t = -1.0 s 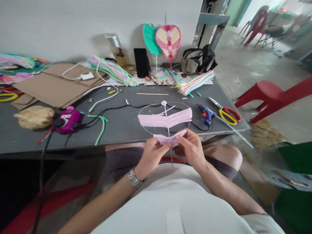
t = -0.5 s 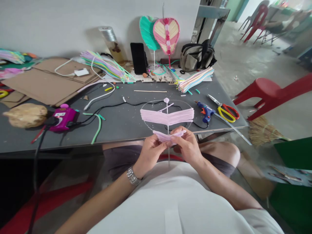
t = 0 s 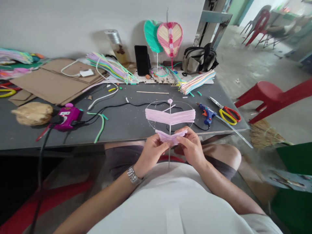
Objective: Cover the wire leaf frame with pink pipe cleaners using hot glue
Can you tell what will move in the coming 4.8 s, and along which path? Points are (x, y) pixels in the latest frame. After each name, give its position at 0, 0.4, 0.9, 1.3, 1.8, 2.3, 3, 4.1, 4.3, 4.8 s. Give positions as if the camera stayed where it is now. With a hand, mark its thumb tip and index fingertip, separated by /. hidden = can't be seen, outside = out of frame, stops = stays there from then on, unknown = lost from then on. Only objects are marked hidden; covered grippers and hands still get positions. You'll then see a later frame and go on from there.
wire leaf frame with pink pipe cleaners: (170, 124) (171, 123) (169, 126) (168, 126) (172, 124) (171, 124) (164, 120) (179, 111) (178, 111) (180, 108)
left hand: (175, 141)/(171, 144) (175, 141)/(170, 144) (168, 146)/(169, 147) (170, 145)/(169, 147) (163, 137)/(166, 151) (170, 142)/(169, 149) (167, 139)/(165, 144) (165, 139)/(167, 143) (176, 136)/(175, 137) (176, 138)/(174, 146)
right hand: (176, 137)/(179, 136) (176, 136)/(180, 137) (176, 142)/(178, 142) (174, 143)/(177, 143) (177, 139)/(179, 141) (177, 138)/(178, 140) (168, 147)/(172, 148) (176, 145)/(179, 147) (176, 145)/(179, 148) (177, 141)/(179, 144)

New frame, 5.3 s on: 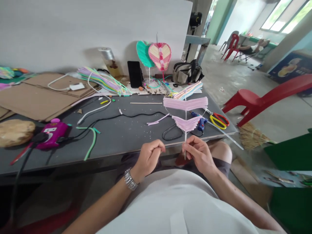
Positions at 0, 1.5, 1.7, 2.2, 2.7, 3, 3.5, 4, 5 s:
wire leaf frame with pink pipe cleaners: (186, 111) (128, 131) (127, 132) (127, 132) (127, 132) (127, 132) (128, 132) stops
left hand: (160, 148)/(163, 156) (135, 145)/(137, 145) (135, 146)/(137, 146) (136, 144)/(138, 146) (137, 144)/(138, 145) (136, 145)/(138, 145) (137, 144)/(139, 146) (137, 144)/(139, 147) (126, 146)/(127, 145)
right hand: (184, 144)/(187, 147) (148, 139)/(146, 138) (147, 150)/(147, 153) (149, 150)/(143, 148) (149, 150)/(143, 148) (149, 150)/(143, 147) (149, 150)/(142, 149) (148, 152)/(142, 149) (146, 153)/(144, 146)

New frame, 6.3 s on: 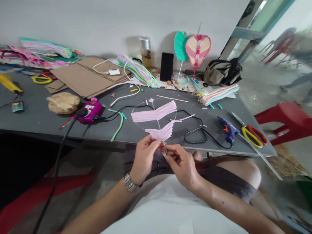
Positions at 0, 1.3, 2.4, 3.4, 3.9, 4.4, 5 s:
wire leaf frame with pink pipe cleaners: (157, 120) (158, 130) (157, 130) (157, 130) (156, 128) stops
left hand: (163, 141)/(162, 143) (162, 147)/(160, 149) (163, 146)/(162, 151) (162, 146)/(161, 152) (162, 147)/(161, 151) (159, 146)/(160, 150) (159, 145)/(158, 150)
right hand: (168, 157)/(164, 149) (164, 144)/(163, 146) (157, 144)/(158, 140) (155, 142)/(158, 141) (161, 141)/(161, 142) (162, 142)/(163, 147) (170, 132)/(170, 136)

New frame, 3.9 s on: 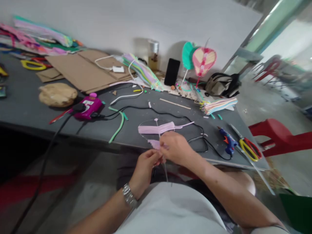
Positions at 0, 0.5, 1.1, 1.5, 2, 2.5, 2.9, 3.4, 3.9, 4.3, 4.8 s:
wire leaf frame with pink pipe cleaners: (159, 134) (159, 135) (158, 134) (154, 124) (164, 130) (168, 135) (167, 137) stops
short pink pipe cleaner piece: (178, 127) (178, 127) (176, 128) (174, 128) (176, 141) (167, 155) stops
left hand: (165, 154)/(163, 159) (162, 153)/(161, 157) (162, 153)/(160, 157) (158, 149)/(154, 149) (168, 152)/(163, 153) (173, 155)/(167, 157) (169, 152)/(166, 157) (167, 153)/(165, 159) (168, 154)/(165, 159) stops
right hand: (163, 147)/(162, 148) (164, 149)/(165, 154) (173, 139)/(173, 143) (179, 129)/(177, 131) (182, 142)/(178, 143) (173, 155)/(169, 160) (175, 156)/(168, 158) (177, 158)/(170, 161) (176, 158)/(170, 161) (177, 156)/(171, 160) (178, 157)/(172, 162)

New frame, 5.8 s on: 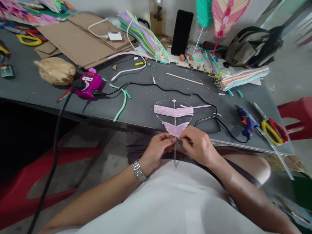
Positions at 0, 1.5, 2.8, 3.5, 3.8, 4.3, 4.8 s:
short pink pipe cleaner piece: (177, 138) (177, 139) (175, 140) (175, 146) (175, 146) (175, 140) (173, 135)
left hand: (178, 140)/(174, 141) (179, 139)/(174, 141) (172, 139)/(170, 142) (177, 148)/(171, 151) (176, 147)/(172, 149) (174, 142)/(170, 147) (172, 138)/(170, 144)
right hand: (186, 138)/(181, 142) (182, 142)/(181, 146) (175, 141)/(178, 143) (174, 144)/(180, 149) (174, 143)/(178, 147) (176, 137)/(180, 141) (174, 133)/(175, 137)

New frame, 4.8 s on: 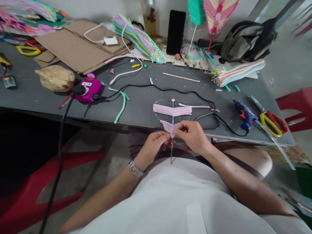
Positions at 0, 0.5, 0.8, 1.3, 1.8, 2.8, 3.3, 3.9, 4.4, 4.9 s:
right hand: (173, 131)/(175, 135) (175, 132)/(175, 135) (178, 133)/(174, 134) (180, 133)/(178, 138) (180, 134)/(180, 139) (178, 134)/(170, 135) (179, 133)/(170, 133) (175, 134)/(168, 136) (182, 131)/(174, 131) (179, 134)/(180, 138)

